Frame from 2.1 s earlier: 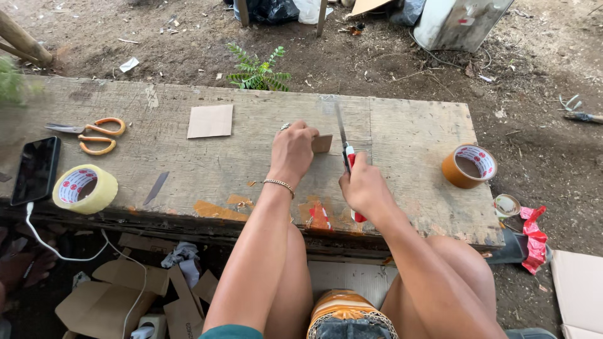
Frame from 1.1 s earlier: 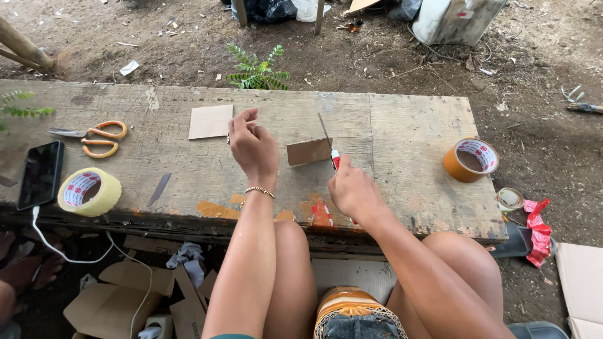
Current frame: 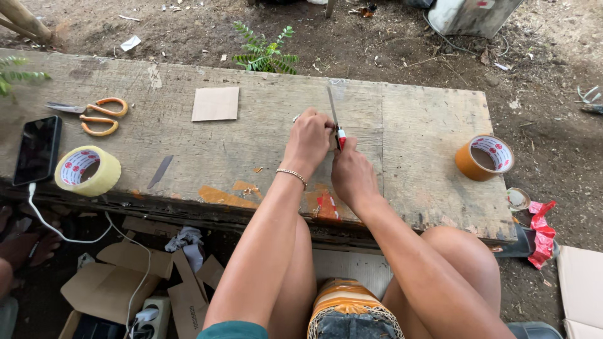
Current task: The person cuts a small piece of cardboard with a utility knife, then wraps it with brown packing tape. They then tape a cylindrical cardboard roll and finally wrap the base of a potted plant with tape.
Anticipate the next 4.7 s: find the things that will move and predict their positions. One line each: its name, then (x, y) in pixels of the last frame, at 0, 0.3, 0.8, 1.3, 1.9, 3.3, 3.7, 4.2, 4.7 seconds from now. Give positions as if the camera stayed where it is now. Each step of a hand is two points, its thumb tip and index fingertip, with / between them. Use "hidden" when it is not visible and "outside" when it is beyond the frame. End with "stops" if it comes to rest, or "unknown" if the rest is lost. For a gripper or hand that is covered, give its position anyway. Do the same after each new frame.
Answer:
red, white and blue utility knife: (341, 139) (378, 152) (353, 186) (316, 191) (330, 108) stops
small cardboard square: (332, 137) (362, 137) (337, 148) (300, 140) (272, 127) (334, 209) (319, 212) (321, 230) (330, 209)
long taped cardboard tube package: (351, 312) (351, 312) (351, 312) (351, 312) (351, 312) (338, 217) (320, 224) (323, 240) (330, 221)
left hand: (328, 129)/(331, 125) (358, 130)/(356, 130) (331, 139)/(330, 137) (291, 118)/(293, 119) (253, 101)/(253, 101) (325, 242)/(315, 164) (302, 253)/(297, 173) (313, 278)/(299, 190) (319, 261)/(304, 165)
right hand: (338, 153)/(349, 151) (368, 163)/(380, 162) (352, 194)/(360, 192) (327, 205)/(334, 200) (293, 137)/(297, 127) (353, 210)/(353, 187) (318, 251)/(322, 197) (322, 279)/(326, 214) (331, 253)/(335, 192)

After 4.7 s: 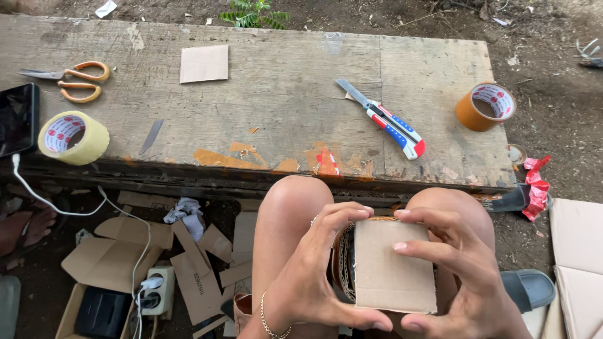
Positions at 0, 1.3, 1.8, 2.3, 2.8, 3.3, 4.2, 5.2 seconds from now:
small cardboard square: (394, 266) (296, 281) stops
brown packing tape roll: (485, 106) (394, 137) (393, 197) (338, 182) (338, 178) (325, 195) (340, 196) (375, 249)
long taped cardboard tube package: (382, 266) (294, 284) stops
left hand: (386, 328)/(360, 216) (265, 174)/(267, 143) (272, 200)/(276, 160) (255, 178)/(282, 145) (264, 184)/(276, 170) (253, 171)/(255, 173) (221, 189)/(231, 193) (256, 233)/(257, 190)
right hand: (401, 321)/(399, 248) (432, 167)/(415, 137) (446, 170)/(385, 166) (373, 197)/(374, 183) (370, 195)/(370, 178) (372, 217)/(357, 202) (422, 188)/(378, 199) (329, 224)/(340, 218)

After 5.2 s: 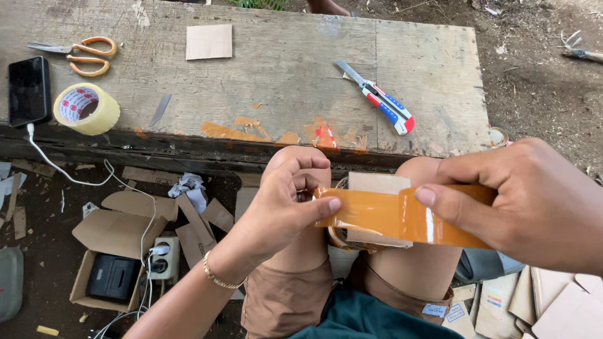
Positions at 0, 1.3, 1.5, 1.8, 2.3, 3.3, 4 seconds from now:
small cardboard square: (379, 202) (379, 202) (379, 202) (379, 202) (367, 199) (344, 193) (310, 170)
brown packing tape roll: (450, 216) (463, 213) (455, 205) (443, 204) (431, 213) (404, 207) (358, 208)
long taped cardboard tube package: (366, 226) (388, 219) (383, 213) (382, 212) (379, 243) (342, 208) (310, 182)
left hand: (334, 203)/(325, 165) (347, 197)/(335, 174) (332, 171)/(320, 149) (371, 241)/(343, 162) (407, 271)/(394, 144) (359, 232)/(350, 151) (337, 198)/(277, 170)
right hand: (417, 191)/(417, 188) (433, 193)/(443, 200) (427, 190)/(437, 194) (422, 191)/(427, 204) (402, 198)/(407, 220) (392, 208)/(405, 225) (366, 197)/(363, 211)

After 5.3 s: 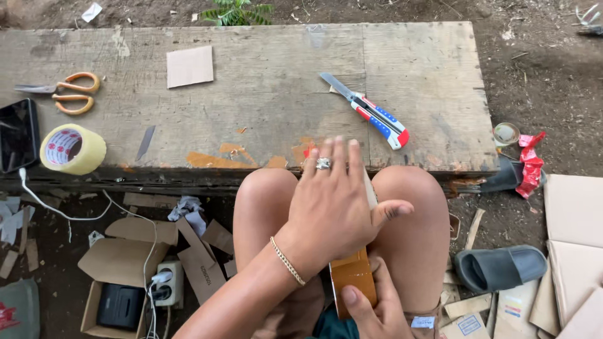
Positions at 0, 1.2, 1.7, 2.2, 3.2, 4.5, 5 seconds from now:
red, white and blue utility knife: (371, 114) (371, 114) (414, 103) (497, 266) (540, 142) (452, 121) (452, 121)
small cardboard square: hidden (351, 188) (338, 197) stops
brown packing tape roll: (352, 285) (365, 298) (365, 288) (369, 292) (329, 301) (285, 215) (340, 131)
long taped cardboard tube package: (353, 226) (344, 203) (347, 212) (347, 212) (347, 212) (346, 211) (337, 228)
left hand: (406, 209)/(347, 144) (425, 236)/(381, 192) (366, 273)/(340, 246) (368, 279)/(362, 254) (343, 278)/(344, 269) (259, 239)/(246, 189) (289, 145)/(297, 154)
right hand: (351, 293)/(350, 271) (431, 127)/(437, 118) (445, 99)/(452, 94) (538, 232)/(550, 214) (589, 144)/(592, 129) (317, 249)/(354, 214) (369, 155)/(360, 100)

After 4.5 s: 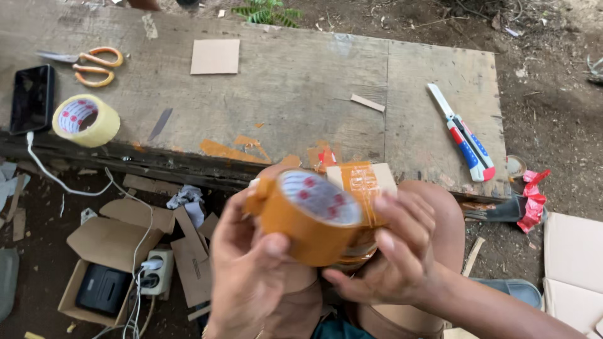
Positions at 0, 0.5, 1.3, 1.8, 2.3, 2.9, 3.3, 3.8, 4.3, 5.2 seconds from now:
small cardboard square: (366, 188) (366, 188) (366, 188) (366, 188) (366, 216) (367, 224) (359, 231) (347, 205) (360, 195) (365, 199)
brown packing tape roll: (309, 217) (381, 139) (390, 179) (388, 178) (372, 178) (442, 212) (436, 237) (405, 248) (370, 289) (374, 312)
long taped cardboard tube package: (366, 221) (355, 238) (355, 238) (355, 238) (362, 227) (359, 244) (356, 255) (343, 239) (353, 224) (397, 248)
left hand: (280, 238)/(267, 186) (319, 148)/(324, 158) (327, 197)/(323, 214) (327, 194)/(308, 189) (386, 254)/(313, 157) (371, 262)/(343, 173) (364, 274)/(338, 185) (373, 273)/(293, 227) (362, 262)/(331, 187) (452, 243)/(383, 162)
right hand: (332, 256)/(378, 225) (405, 167)/(402, 112) (357, 145)/(373, 148) (354, 145)/(374, 144) (355, 142)/(370, 167) (410, 173)/(417, 199) (413, 207)/(428, 234) (402, 216)/(398, 237) (363, 304)/(362, 257) (365, 326)/(367, 286)

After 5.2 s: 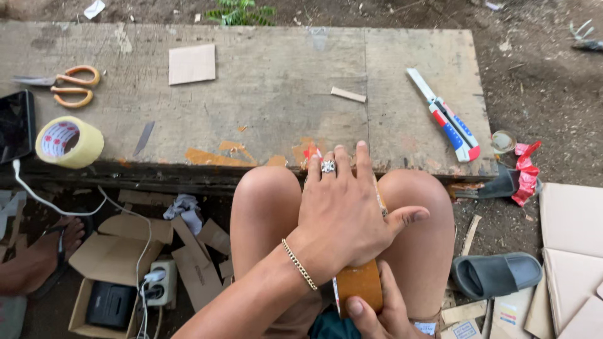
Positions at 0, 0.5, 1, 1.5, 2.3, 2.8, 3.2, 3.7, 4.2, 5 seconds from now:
red, white and blue utility knife: (448, 121) (448, 121) (448, 121) (483, 86) (512, 152) (562, 85) (447, 115) (455, 130) stops
small cardboard square: (335, 179) (337, 181) (344, 172) (338, 126) (338, 126) (338, 126) (338, 126) (317, 126) hidden hidden
brown packing tape roll: (358, 287) (353, 294) (352, 279) (353, 220) (355, 219) (342, 226) (284, 204) (203, 117) (207, 129) (91, 179)
long taped cardboard tube package: (363, 221) (330, 199) (342, 193) (342, 183) (342, 183) (342, 183) (342, 183) (330, 208) (331, 206) (379, 79)
left hand: (419, 213)/(351, 142) (426, 232)/(370, 173) (424, 219)/(390, 181) (333, 191)/(304, 175) (345, 199)/(332, 188) (340, 206)/(342, 197) (288, 196)/(290, 177) (222, 123)/(209, 100) (215, 135)/(197, 112) (89, 177)/(64, 163)
right hand: (354, 303)/(355, 265) (349, 290)/(347, 269) (465, 170)/(476, 165) (486, 109)/(504, 101) (539, 138)/(529, 119) outside (482, 120)/(496, 120) (295, 151)/(315, 133) (332, 182)/(290, 122) (524, 19)/(507, 4)

